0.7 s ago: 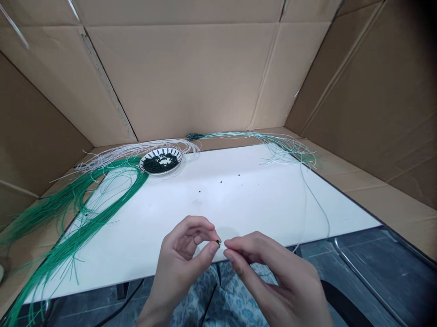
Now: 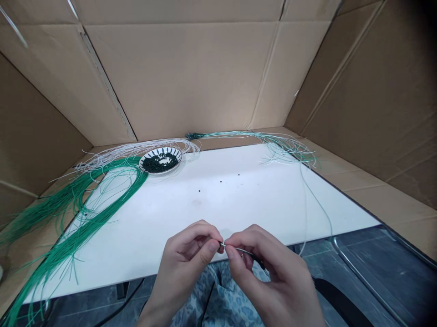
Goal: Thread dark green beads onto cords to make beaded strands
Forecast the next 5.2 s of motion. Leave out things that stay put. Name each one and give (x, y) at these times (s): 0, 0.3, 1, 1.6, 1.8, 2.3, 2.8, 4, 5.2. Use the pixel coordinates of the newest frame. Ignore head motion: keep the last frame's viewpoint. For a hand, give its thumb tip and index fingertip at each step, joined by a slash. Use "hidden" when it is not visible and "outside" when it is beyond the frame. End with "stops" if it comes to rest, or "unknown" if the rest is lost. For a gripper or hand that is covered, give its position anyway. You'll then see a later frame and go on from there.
thin cord strung with dark green beads: (249, 253) (246, 252) (246, 252) (251, 232) (250, 231) (248, 253) (240, 260) (248, 255) (218, 245)
dark green bead: (221, 243) (223, 245) (224, 245) (212, 228) (210, 225) (205, 218) stops
left hand: (219, 236)/(223, 244) (219, 239)/(224, 246) (221, 242)/(227, 252) (199, 220)/(203, 226) (202, 220)/(208, 224) (212, 246)/(222, 246) (211, 253)/(217, 260) (193, 248)/(203, 254) (211, 242)/(206, 242)
right hand: (230, 245)/(225, 259) (234, 249)/(228, 261) (231, 248)/(227, 258) (231, 221)/(227, 235) (229, 222)/(227, 234) (223, 238)/(221, 254) (215, 249)/(218, 273) (221, 247)/(234, 264) (220, 245)/(215, 250)

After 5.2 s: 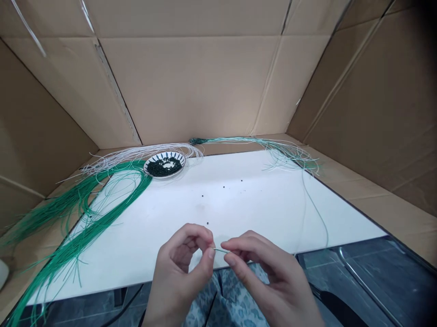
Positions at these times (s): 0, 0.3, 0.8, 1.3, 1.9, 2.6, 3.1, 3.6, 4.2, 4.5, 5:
thin cord strung with dark green beads: (223, 251) (222, 239) (226, 245) (247, 240) (253, 246) (276, 192) (277, 205) (293, 214) (280, 226) (280, 225) (280, 232)
left hand: (215, 247)/(211, 247) (220, 240)/(213, 238) (223, 238)/(216, 243) (220, 224)/(207, 230) (187, 212)/(175, 216) (224, 225)/(215, 232) (224, 226)/(221, 235) (222, 223)/(214, 229) (217, 224)/(208, 230) (221, 233)/(220, 234) (223, 230)/(220, 238)
right hand: (225, 251)/(219, 256) (229, 235)/(224, 248) (229, 244)/(223, 250) (242, 224)/(230, 219) (279, 258)/(264, 241) (289, 181)/(291, 185) unknown

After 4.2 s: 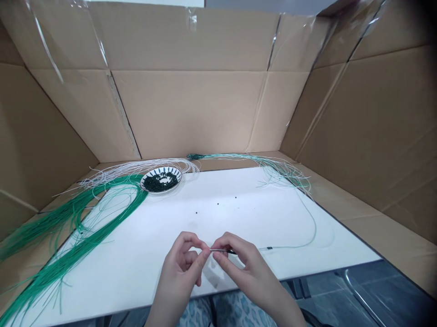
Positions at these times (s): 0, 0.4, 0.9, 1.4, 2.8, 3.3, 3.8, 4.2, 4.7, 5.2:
thin cord strung with dark green beads: (268, 248) (267, 248) (266, 255) (267, 258) (227, 266) (245, 257) (265, 248) (257, 254) (263, 260) (259, 258)
left hand: (207, 244)/(199, 251) (210, 254)/(209, 255) (211, 251)/(208, 260) (215, 252)/(208, 263) (208, 250)/(203, 264) unknown
right hand: (213, 250)/(213, 259) (217, 246)/(218, 259) (212, 253)/(210, 265) (212, 253)/(213, 266) (220, 263)/(226, 259) unknown

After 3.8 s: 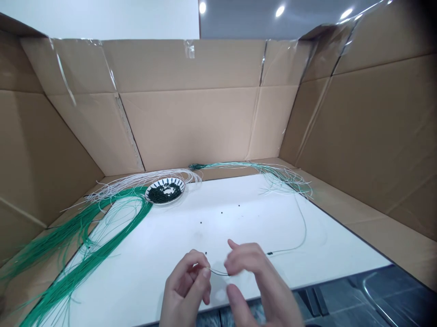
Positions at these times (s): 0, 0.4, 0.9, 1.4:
thin cord strung with dark green beads: (270, 253) (262, 259) (268, 264) (265, 264)

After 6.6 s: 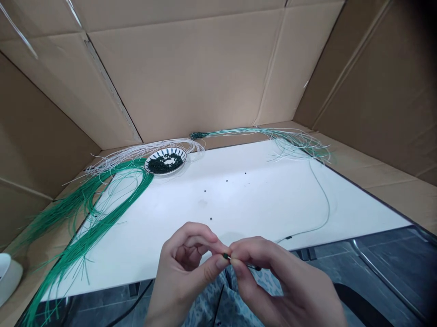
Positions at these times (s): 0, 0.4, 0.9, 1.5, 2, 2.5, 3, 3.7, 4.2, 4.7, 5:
thin cord strung with dark green beads: (289, 237) (289, 236) (292, 239) (283, 235) (281, 234) (273, 232) (273, 230) (288, 230) (296, 234) (291, 235) (292, 235)
left hand: (233, 254)/(214, 243) (234, 251)/(214, 243) (231, 253)/(223, 251) (229, 247)/(211, 237) (223, 247)/(207, 240) (218, 256)/(216, 255) (223, 258)/(221, 256) (225, 249)/(210, 238) (234, 252)/(215, 242) (233, 248)/(219, 243) (229, 245)/(219, 243)
right hand: (234, 258)/(234, 272) (236, 257)/(233, 267) (237, 262)/(231, 269) (233, 253)/(233, 265) (237, 266)/(247, 280) (240, 263)/(249, 286) (240, 264)/(250, 294) (235, 258)/(228, 261) (246, 259)/(236, 268) (246, 258)/(232, 267) (243, 258)/(233, 262)

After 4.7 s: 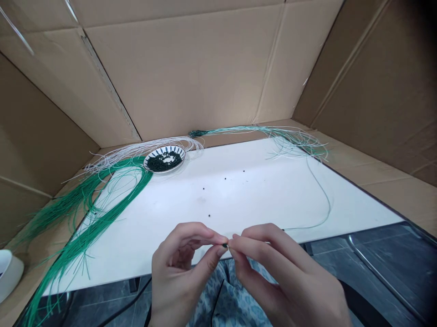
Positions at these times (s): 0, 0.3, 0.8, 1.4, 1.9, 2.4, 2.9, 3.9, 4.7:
thin cord strung with dark green beads: (284, 230) (285, 230) (287, 232) (292, 235) (292, 232) (284, 238) (287, 231) (279, 233) (283, 229)
dark green bead: (225, 245) (225, 244) (225, 245) (223, 242) (223, 244) (223, 253) (223, 248) (225, 254) (222, 244)
left hand: (229, 242)/(215, 238) (225, 240)/(215, 238) (230, 242)/(214, 236) (222, 241)/(216, 239) (232, 242)/(214, 233) (232, 252)/(214, 246) (227, 246)/(211, 240) (229, 247)/(214, 250) (228, 240)/(208, 239)
right hand: (241, 253)/(227, 261) (239, 252)/(228, 256) (240, 255)/(229, 260) (235, 248)/(220, 254) (237, 248)/(229, 258) (235, 257)/(225, 266) (233, 252)/(228, 257) (229, 252)/(228, 263) (229, 251)/(225, 254)

